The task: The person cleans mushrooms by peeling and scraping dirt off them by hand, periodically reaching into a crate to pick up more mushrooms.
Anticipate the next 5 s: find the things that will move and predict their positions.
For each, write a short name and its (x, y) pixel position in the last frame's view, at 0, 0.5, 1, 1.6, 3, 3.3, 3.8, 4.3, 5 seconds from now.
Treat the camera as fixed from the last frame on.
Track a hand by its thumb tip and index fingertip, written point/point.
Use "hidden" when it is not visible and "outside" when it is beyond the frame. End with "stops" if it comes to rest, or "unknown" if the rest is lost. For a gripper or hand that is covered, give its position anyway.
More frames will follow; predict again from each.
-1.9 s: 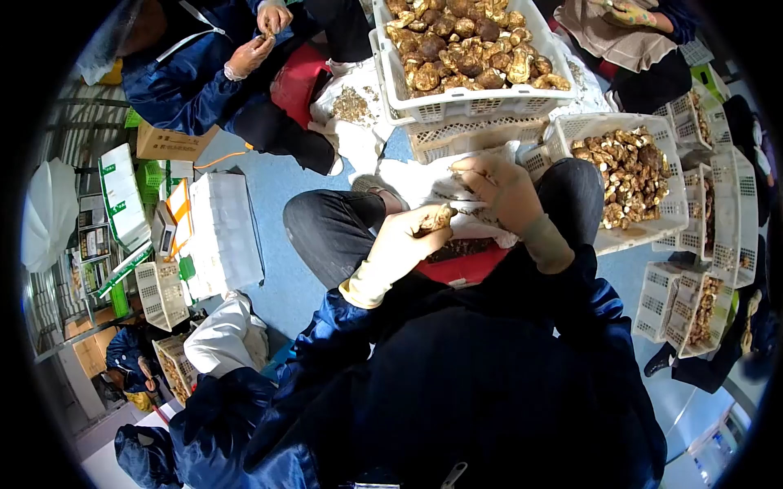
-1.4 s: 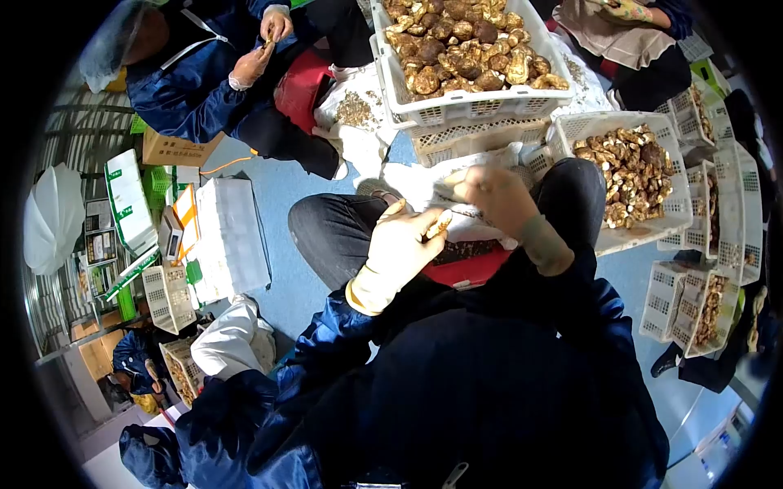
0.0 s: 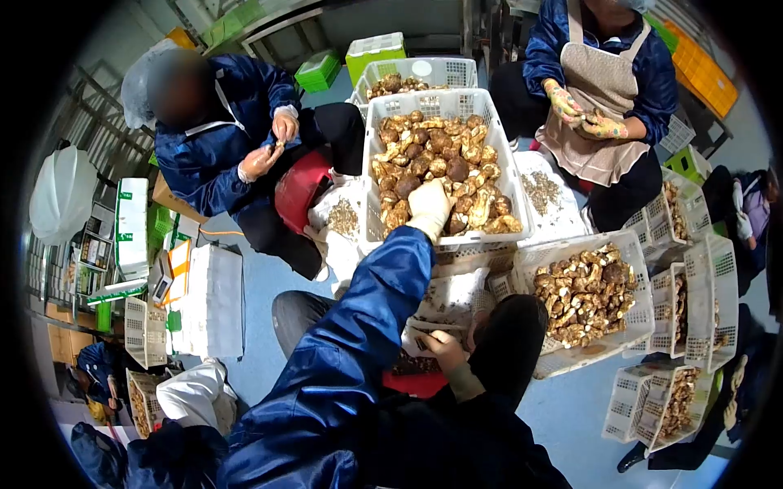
small knife: (425, 336) (441, 315) (373, 339) (382, 342) (376, 344) (372, 345) (395, 326) (387, 334) (390, 324)
handful of brown mushrooms: (438, 187) (402, 319) (367, 352) (376, 359) (367, 370) stops
left hand: (456, 198)/(438, 191) (399, 303)/(418, 292) (373, 362)/(382, 344) (381, 364)/(383, 344) (361, 357)/(385, 348) (367, 360)/(383, 348) (364, 356)/(379, 340) (371, 361)/(391, 353) (371, 356)/(394, 354)
right hand: (422, 339)/(422, 340) (446, 315)/(440, 310) (376, 329)/(374, 325) (389, 333)/(386, 327) (377, 337)/(373, 330) (379, 338)/(381, 337) (397, 319)/(396, 314) (385, 332)/(386, 328) (388, 333)/(382, 328)

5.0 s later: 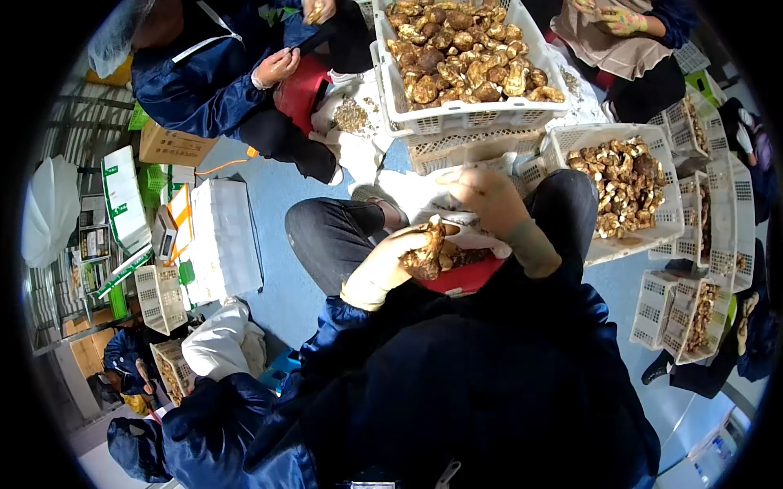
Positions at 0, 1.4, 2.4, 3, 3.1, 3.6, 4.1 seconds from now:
small knife: (448, 191) (464, 221) (482, 184) (434, 224) (445, 208) (436, 222) (440, 212)
handful of brown mushrooms: hidden (465, 72) (440, 230) (421, 260) (423, 257) (431, 244) (424, 259)
left hand: (429, 234)/(452, 230) (471, 83)/(467, 67) (450, 216)/(459, 193) (436, 253)/(436, 227) (439, 252)/(436, 225) (438, 252)/(431, 229) (422, 237)/(442, 217)
right hand: (447, 202)/(437, 198) (465, 214)/(465, 222) (486, 181)/(478, 174) (440, 206)/(438, 197) (440, 208)/(437, 200) (444, 215)/(443, 206) (444, 200)/(438, 189)

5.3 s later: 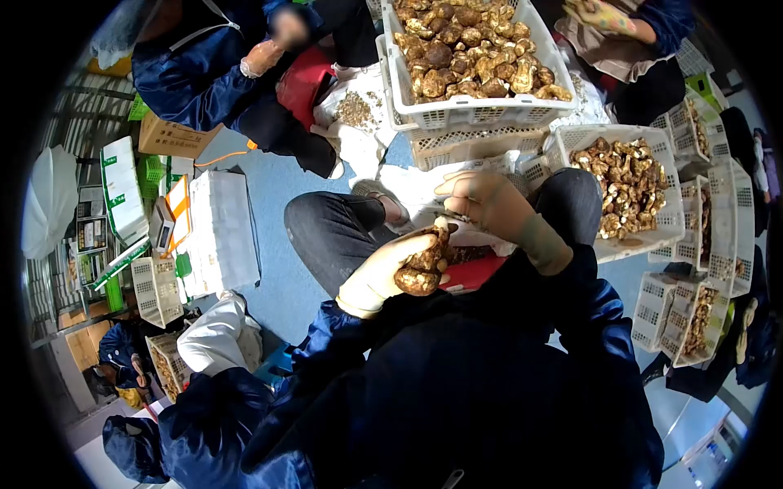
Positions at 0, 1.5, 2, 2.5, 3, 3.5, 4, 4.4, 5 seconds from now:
small knife: (445, 205) (470, 191) (484, 197) (495, 202) (530, 168) (444, 163) (450, 180) (458, 180) (460, 205)
handful of brown mushrooms: (423, 260) (445, 257) (614, 148) hidden hidden hidden hidden hidden hidden
handful of brown mushrooms: hidden hidden hidden (509, 57) (457, 70) (419, 173) (429, 197) (432, 218) (436, 228)
left hand: (427, 236)/(449, 235) (462, 248)/(472, 240) (613, 122)/(596, 98) (516, 67)/(507, 48) (448, 67)/(460, 53) (402, 172)/(417, 155) (419, 192)/(431, 182) (420, 207)/(444, 190) (433, 224)/(450, 209)
right hand: (447, 211)/(441, 202) (482, 199)/(480, 188) (498, 201)/(498, 208) (488, 200)/(485, 206) (523, 161)/(518, 163) (452, 167)/(449, 154) (462, 179)/(460, 175) (465, 181)/(470, 187) (463, 203)/(471, 202)

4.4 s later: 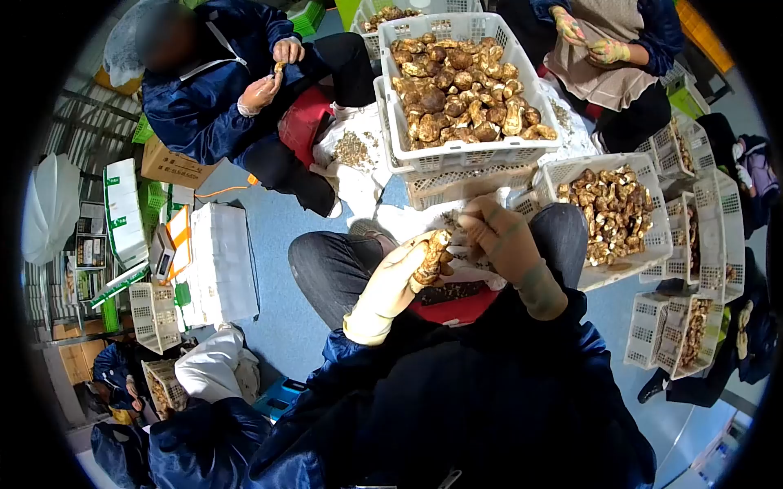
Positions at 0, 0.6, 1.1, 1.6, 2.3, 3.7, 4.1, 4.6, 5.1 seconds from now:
small knife: (454, 225) (455, 247) (451, 254) (461, 239) (450, 238) (446, 257) (469, 247) (491, 236) hidden
handful of brown mushrooms: (431, 259) (434, 268) (432, 268) (430, 262) (438, 255) (433, 262) (439, 256) (450, 249) (552, 202)
left hand: (420, 250)/(441, 234) (432, 265)/(447, 250) (446, 273)/(449, 252) (439, 272)/(440, 251) (432, 245)/(443, 231) (438, 266)/(433, 235) (436, 263)/(431, 222) (455, 253)/(455, 220) (553, 209)/(561, 187)
right hand: (460, 226)/(465, 231) (458, 245)/(465, 243) (463, 241)/(468, 235) (459, 242)/(470, 239) (455, 241)/(463, 245) (455, 253)/(461, 246) (459, 257)/(453, 244) (492, 235)/(492, 241) (453, 292)/(455, 299)

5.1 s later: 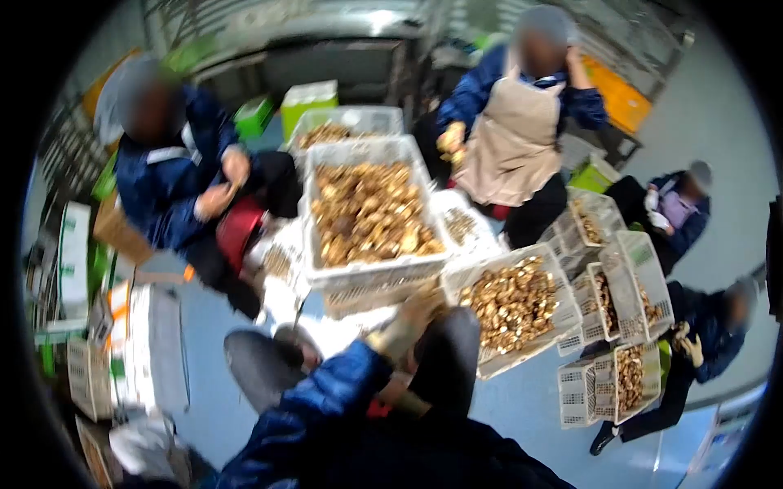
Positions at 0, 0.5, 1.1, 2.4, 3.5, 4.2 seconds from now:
small knife: hidden hidden hidden (382, 359) (327, 326) (335, 332)
handful of brown mushrooms: hidden hidden (325, 223) (337, 238) (311, 332) (320, 335)
left hand: (436, 311)/(442, 292) (343, 250)/(348, 240) (335, 233)/(335, 216) (348, 250)/(344, 245) (292, 331)/(310, 320) (309, 339)/(320, 323)
right hand: (363, 389)/(367, 395) (361, 386)/(364, 392) (363, 384)/(368, 390) (384, 352)/(381, 360) (333, 328)/(333, 319) (340, 330)/(340, 324)

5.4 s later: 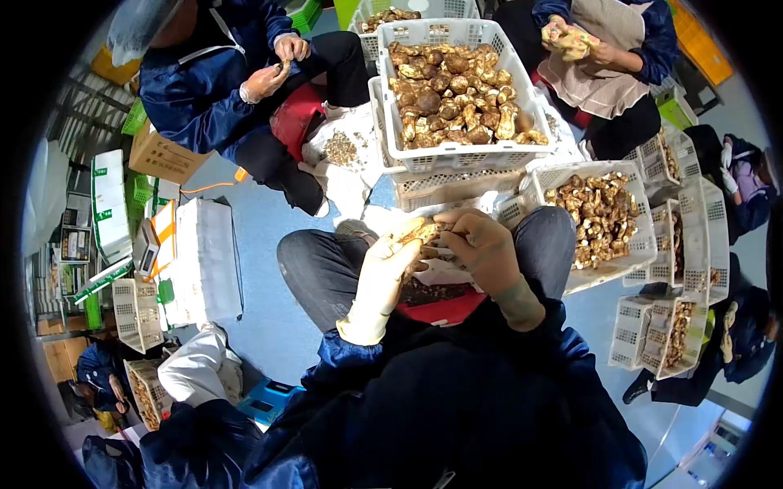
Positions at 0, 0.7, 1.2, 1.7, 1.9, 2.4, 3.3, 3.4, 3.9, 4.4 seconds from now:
small knife: (440, 233) (453, 235) (449, 238) (449, 238) (443, 248) (454, 243) hidden hidden hidden (483, 191)
handful of brown mushrooms: (416, 236) (424, 242) (424, 246) (421, 249) (420, 251) (429, 251) hidden hidden hidden hidden
handful of brown mushrooms: hidden hidden hidden hidden hidden hidden hidden (502, 90) (479, 61) (442, 200)
left hand: (416, 241)/(422, 221) (428, 250)/(424, 226) (431, 255)/(425, 227) (424, 257)/(427, 239) (426, 260)/(427, 240) (435, 265)/(435, 242) (523, 119)/(523, 101) (513, 98)/(499, 87) (489, 59)/(486, 57) (446, 184)/(456, 176)
right hand: (450, 230)/(450, 229) (456, 240)/(455, 228) (455, 241)/(452, 233) (454, 243)/(453, 234) (452, 245)/(452, 236) (462, 242)/(463, 244) (472, 246)/(467, 241) (470, 245)/(466, 242) (473, 241)/(471, 241) (490, 197)/(490, 196)

